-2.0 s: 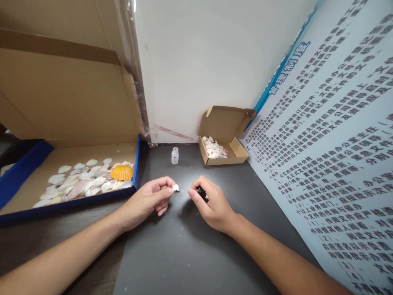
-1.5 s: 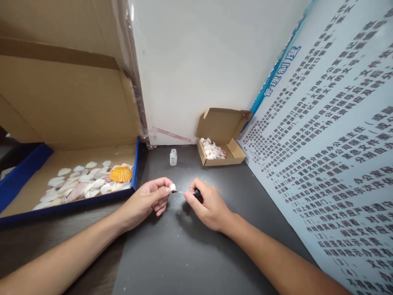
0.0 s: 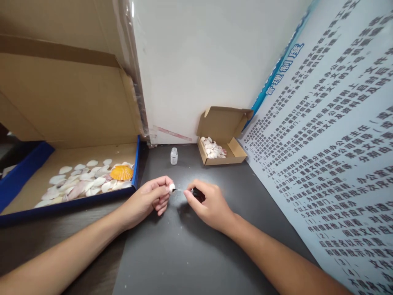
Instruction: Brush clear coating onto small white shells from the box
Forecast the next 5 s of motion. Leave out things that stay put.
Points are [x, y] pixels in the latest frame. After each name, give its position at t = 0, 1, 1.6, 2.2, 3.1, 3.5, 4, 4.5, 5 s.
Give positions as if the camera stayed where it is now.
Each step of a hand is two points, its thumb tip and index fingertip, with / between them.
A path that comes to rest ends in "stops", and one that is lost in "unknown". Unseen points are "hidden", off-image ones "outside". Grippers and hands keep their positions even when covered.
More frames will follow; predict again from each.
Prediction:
black cap with applicator brush: [195, 192] [194, 189] [195, 193] [193, 195] [187, 201] [189, 197] [191, 197] [189, 200] [190, 196]
right hand: [187, 192]/[188, 198] [188, 190]/[187, 194] [188, 195]/[190, 196] [185, 198]/[182, 194] [180, 209]/[181, 199] [183, 200]/[185, 199] [182, 202]/[183, 195] [182, 205]/[182, 207] [188, 201]/[184, 199]

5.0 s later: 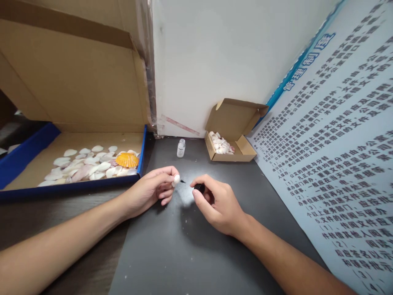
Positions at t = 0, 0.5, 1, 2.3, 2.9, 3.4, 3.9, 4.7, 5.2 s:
right hand: [195, 194]/[191, 191] [195, 198]/[190, 193] [197, 194]/[193, 193] [197, 188]/[194, 189] [196, 194]/[190, 190] [195, 203]/[185, 194] [196, 200]/[188, 193] stops

